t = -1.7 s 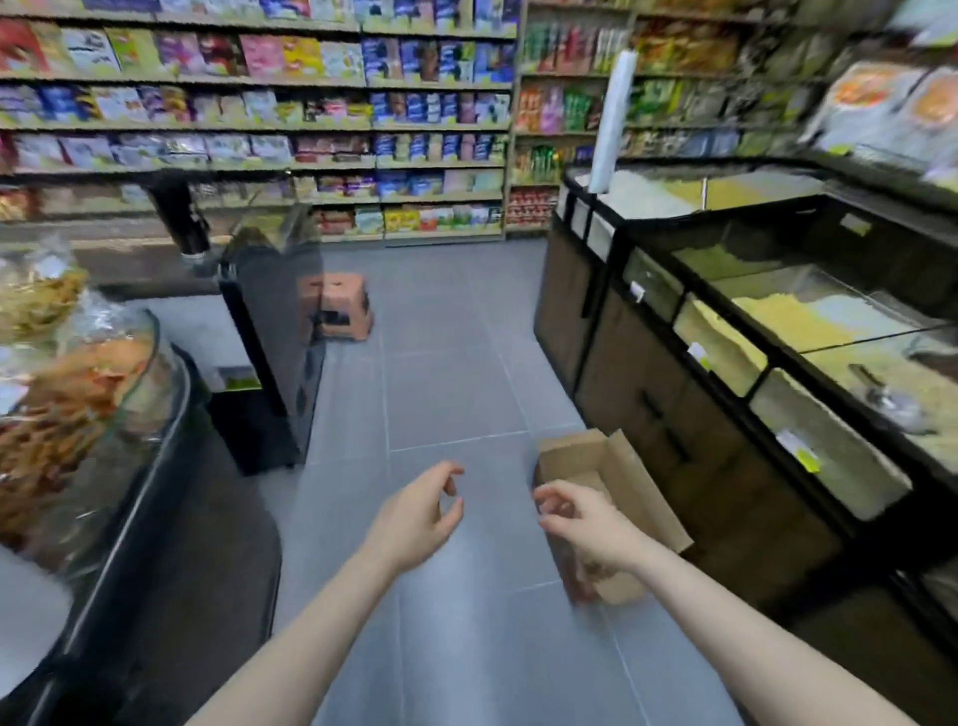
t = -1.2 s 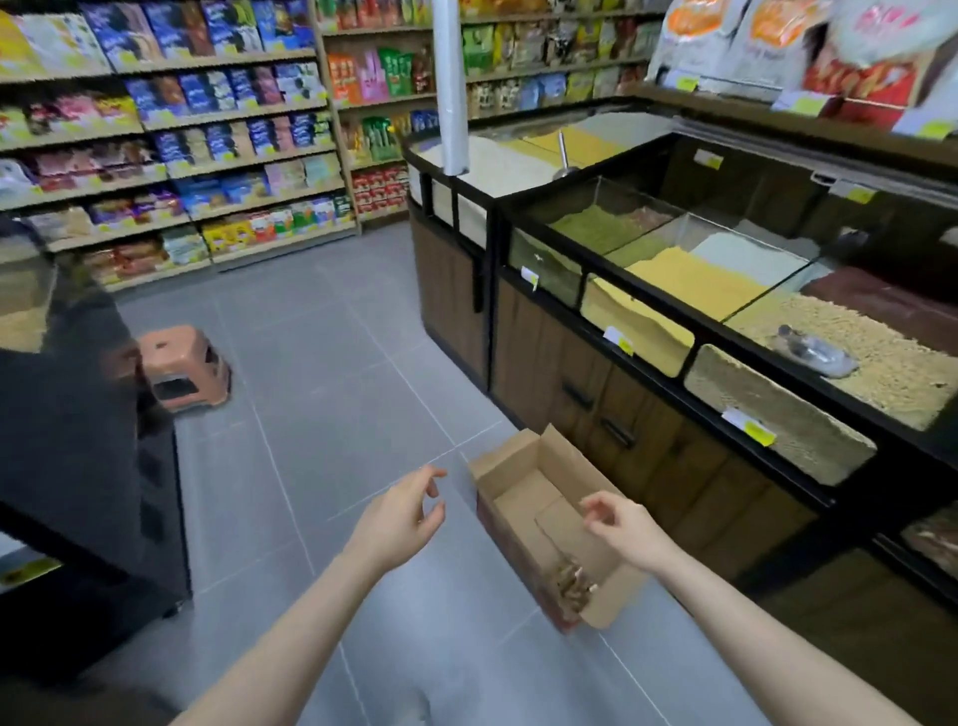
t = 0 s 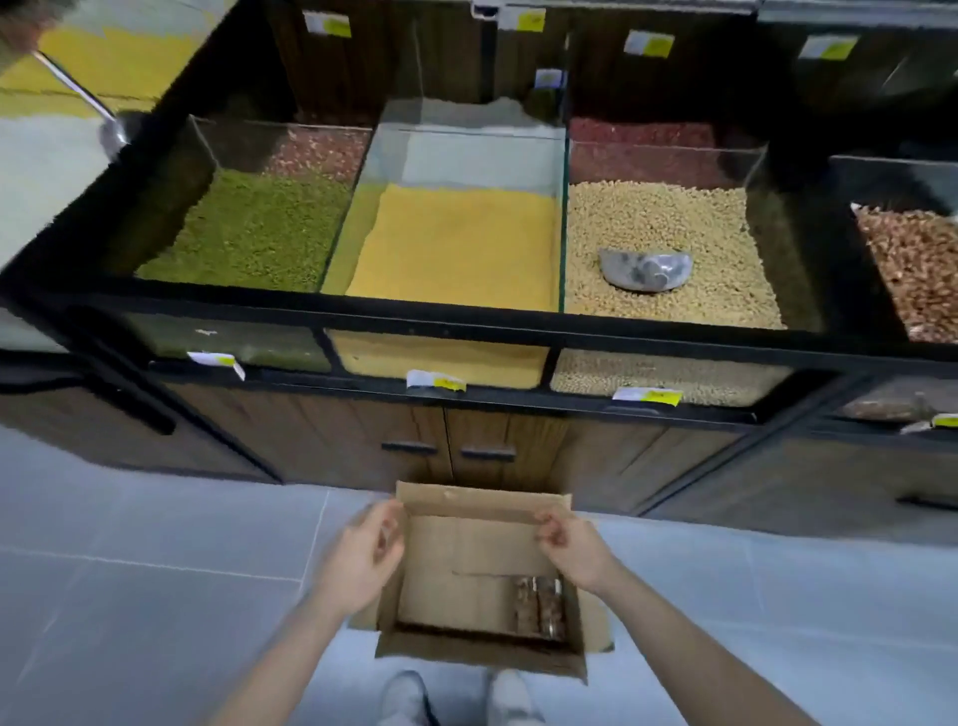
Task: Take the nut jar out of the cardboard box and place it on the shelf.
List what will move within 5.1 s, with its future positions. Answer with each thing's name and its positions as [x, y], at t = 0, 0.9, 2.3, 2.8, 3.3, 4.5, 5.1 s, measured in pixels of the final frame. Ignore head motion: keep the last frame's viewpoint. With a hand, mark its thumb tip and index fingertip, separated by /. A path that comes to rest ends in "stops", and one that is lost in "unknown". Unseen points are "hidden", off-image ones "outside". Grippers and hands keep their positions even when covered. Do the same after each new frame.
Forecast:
clear jar of round brown nuts: [525, 606] [516, 595] [665, 605] outside outside hidden hidden
clear jar of round brown nuts: [551, 608] [551, 608] [540, 571] [639, 642] outside hidden hidden
left hand: [401, 540]/[407, 509] [445, 590]/[448, 564] [549, 565]/[551, 543] [637, 661]/[686, 619] outside unknown
right hand: [544, 545]/[535, 535] [502, 598]/[534, 571] [646, 613]/[697, 586] outside outside unknown

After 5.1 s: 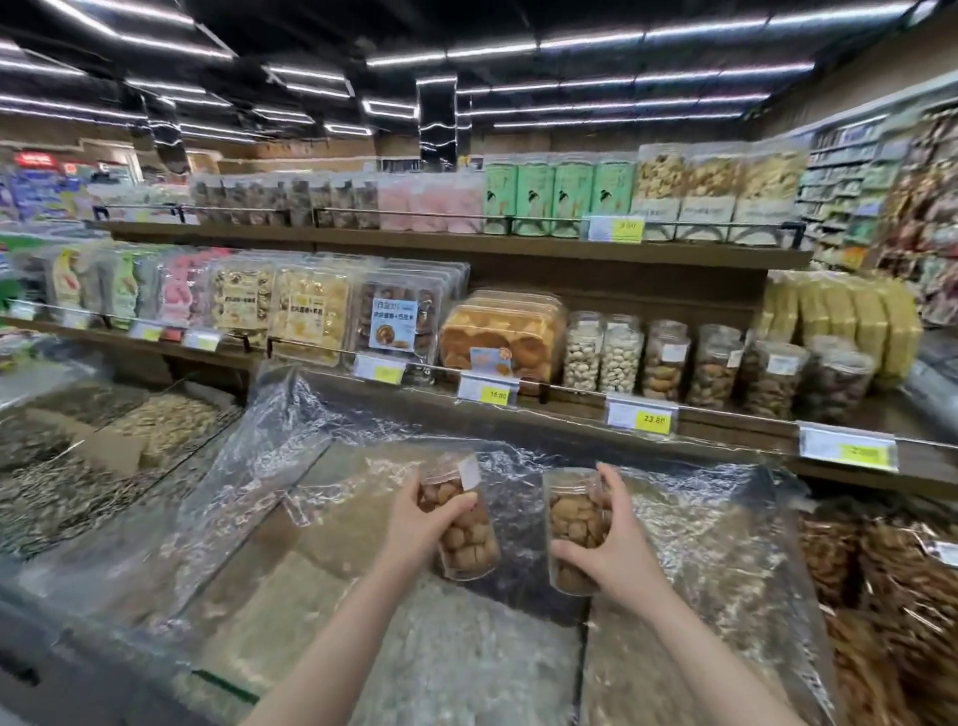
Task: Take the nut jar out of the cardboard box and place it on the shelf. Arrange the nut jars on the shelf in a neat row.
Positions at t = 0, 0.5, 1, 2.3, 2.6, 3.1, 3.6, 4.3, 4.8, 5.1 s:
clear jar of round brown nuts: [576, 530] [734, 426] [909, 344] hidden [832, 324] stops
clear jar of round brown nuts: [460, 519] [572, 421] [678, 358] [793, 387] [918, 399] [901, 393] [907, 398] stops
left hand: [478, 501]/[451, 483] [586, 395]/[569, 376] [700, 333]/[682, 310] [780, 356]/[769, 324] [744, 368]/[738, 333] [709, 349]/[711, 322] [585, 321]/[586, 312] [588, 336]/[585, 322] stops
right hand: [544, 546]/[589, 459] [702, 434]/[774, 378] [870, 355]/[943, 309] [804, 335]/[805, 325] [890, 358]/[912, 346] [868, 348]/[905, 328] [640, 333]/[649, 326] [612, 334]/[616, 328] [608, 340]/[617, 331] [610, 342]/[610, 327]

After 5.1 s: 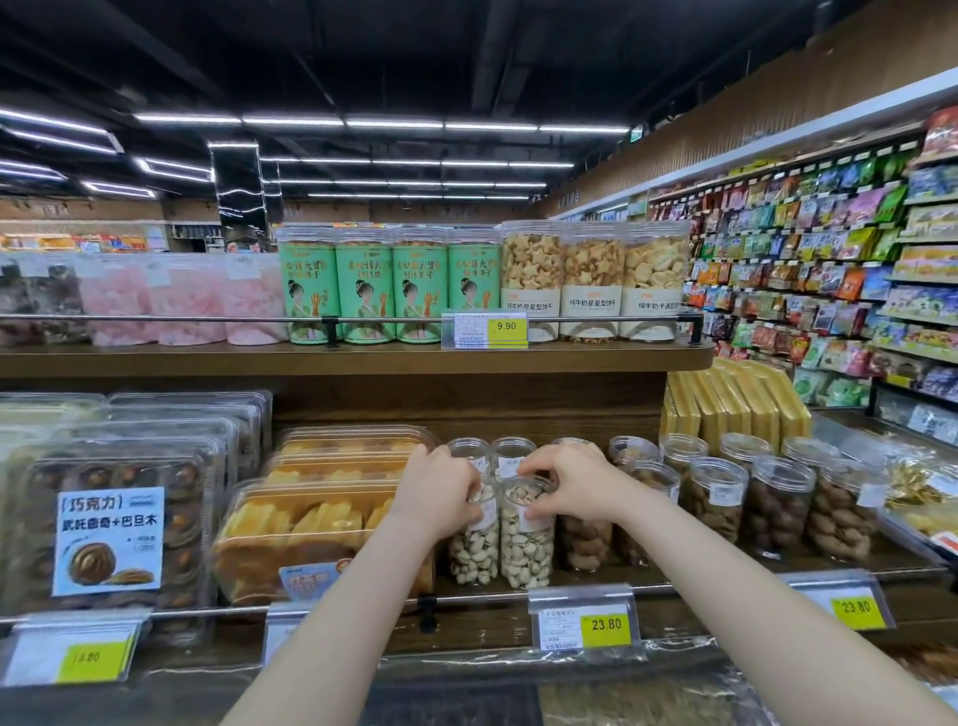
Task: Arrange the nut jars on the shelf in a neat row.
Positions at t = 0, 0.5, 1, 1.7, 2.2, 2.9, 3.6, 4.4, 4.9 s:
clear jar of pistachios: [473, 534] [478, 515] stops
clear jar of pecans: [585, 531] [586, 517] [586, 520] [586, 520] [586, 520] [596, 513] [600, 522] [619, 496] [619, 496]
left hand: [485, 495]/[474, 482] [515, 478]/[499, 448] [601, 443]/[573, 438] [582, 438]/[583, 429] [584, 448]/[578, 441] [630, 465]/[609, 456] [618, 500]/[611, 477] [668, 457]/[646, 435] [670, 458]/[652, 435]
right hand: [522, 505]/[513, 475] [567, 470]/[566, 446] [605, 442]/[625, 439] [624, 444]/[610, 438] [611, 452]/[610, 440] [633, 461]/[621, 440] [646, 506]/[652, 481] [657, 447]/[682, 447] [676, 455]/[668, 442]

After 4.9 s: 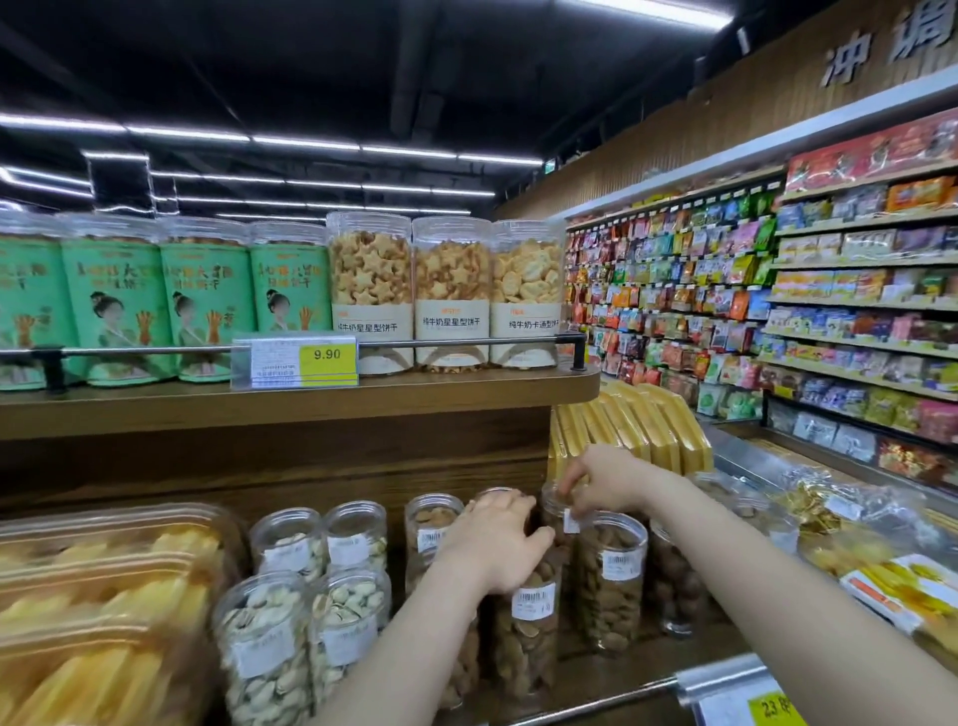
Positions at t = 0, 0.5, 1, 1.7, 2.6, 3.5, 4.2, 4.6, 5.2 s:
clear jar of round brown nuts: [766, 533] [766, 533] [766, 533] [766, 533] [766, 533] [766, 533] [769, 559] [745, 562] [739, 570]
clear jar of almonds: [611, 581] [611, 581] [611, 581] [608, 591] [606, 600] stops
left hand: [551, 520]/[534, 486] [569, 496]/[594, 484] [573, 503]/[588, 484] [638, 557]/[642, 545] [647, 546]/[634, 490] [653, 516]/[631, 496] [653, 518]/[632, 495] [652, 517]/[631, 495] [580, 501]/[563, 452]
right hand: [563, 510]/[556, 492] [636, 485]/[626, 490] [616, 487]/[610, 478] [669, 530]/[666, 527] [661, 506]/[649, 504] [684, 478]/[670, 477] [710, 489]/[726, 482] [708, 529]/[726, 518] [655, 483]/[656, 483]

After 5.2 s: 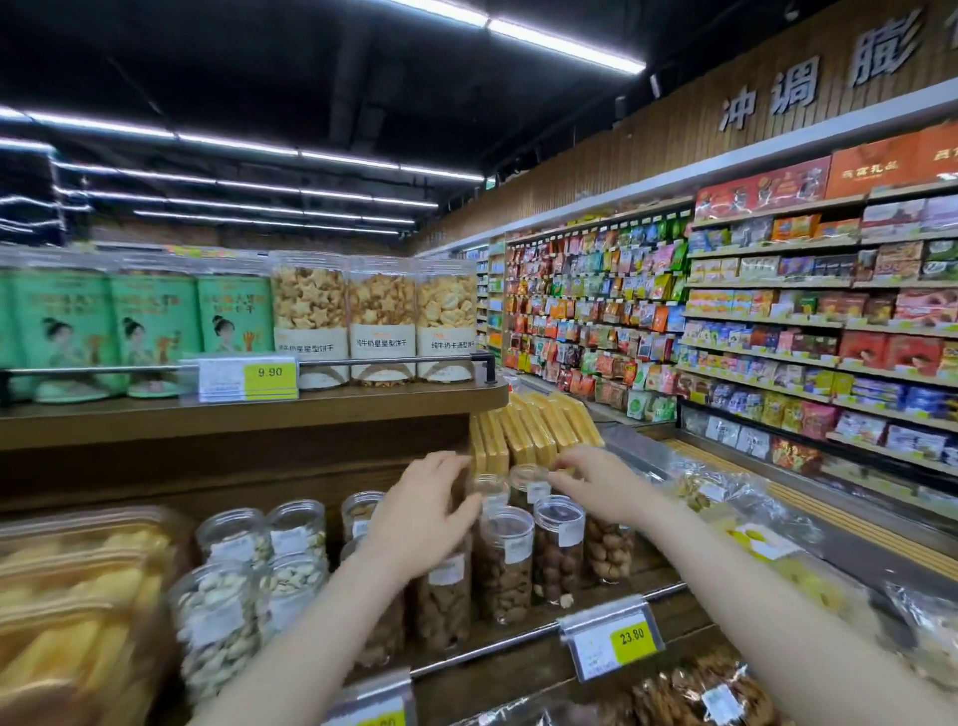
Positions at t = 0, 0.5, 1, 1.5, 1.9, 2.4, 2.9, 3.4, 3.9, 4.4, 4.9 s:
clear jar of pistachios: [219, 632] [213, 652] [229, 603] stops
clear jar of pistachios: [295, 606] [291, 628] [296, 599] [302, 601] [300, 588] stops
clear jar of pecans: [377, 614] [377, 614] [377, 614] [377, 614] [377, 614] [377, 614] [365, 587] [361, 574] stops
clear jar of almonds: [445, 591] [445, 591] [445, 591] [445, 591] [445, 591] [445, 591] [423, 582] [422, 571] stops
clear jar of almonds: [428, 512] [428, 512] [428, 512] [428, 512] [422, 513] [401, 517] [403, 507] stops
clear jar of almonds: [486, 498] [486, 498] [486, 498] [486, 498] [486, 498] [486, 498] [486, 498] [486, 498] [485, 504] [453, 513] [450, 500]
clear jar of dark round nuts: [530, 489] [530, 489] [530, 489] [530, 489] [530, 489] [530, 489] [530, 489] [530, 489] [529, 493] [495, 501] [496, 494]
left hand: [481, 485]/[472, 448] [219, 673]/[210, 577] [203, 640]/[223, 550] [294, 551]/[291, 516] [383, 519]/[381, 499] [367, 516]/[364, 493] [390, 583]/[391, 522] [439, 524]/[432, 483] [503, 487]/[503, 479] [464, 498]/[469, 485] [523, 543]/[531, 508]
right hand: [542, 470]/[547, 471] [285, 640]/[289, 579] [295, 595]/[274, 544] [382, 536]/[371, 504] [424, 501]/[419, 496] [408, 498]/[396, 497] [425, 544]/[406, 514] [464, 503]/[445, 481] [537, 472]/[525, 477] [505, 476]/[500, 488] [568, 510]/[543, 499]

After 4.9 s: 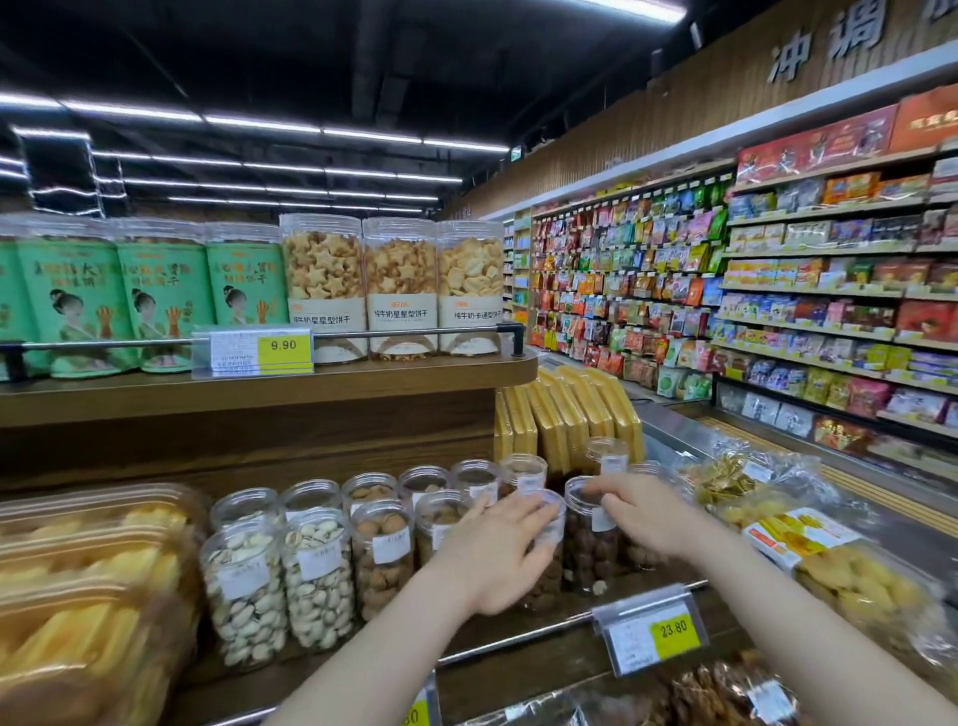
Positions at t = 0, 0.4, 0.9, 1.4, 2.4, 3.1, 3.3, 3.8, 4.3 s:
clear jar of round brown nuts: [608, 464] [608, 464] [600, 481] [559, 473] hidden hidden hidden [556, 471] [556, 471]
clear jar of round brown nuts: [653, 524] [653, 524] [653, 524] [653, 524] [597, 522] [588, 524] stops
clear jar of almonds: [537, 551] [502, 546] stops
clear jar of dark round nuts: [591, 536] [551, 534] stops
left hand: [553, 529]/[561, 490] [513, 515]/[522, 491] [547, 485]/[543, 454] [546, 485]/[540, 456] [518, 461]/[508, 430] [500, 482]/[489, 455] [434, 457]/[426, 435] [319, 523]/[320, 477] [341, 499]/[321, 474]
right hand: [602, 493]/[573, 480] [557, 503]/[527, 491] [601, 448]/[591, 433] [563, 461]/[543, 451] [544, 453]/[539, 437] [516, 468]/[512, 450] [498, 452]/[490, 426] [368, 519]/[360, 488] [432, 484]/[432, 461]

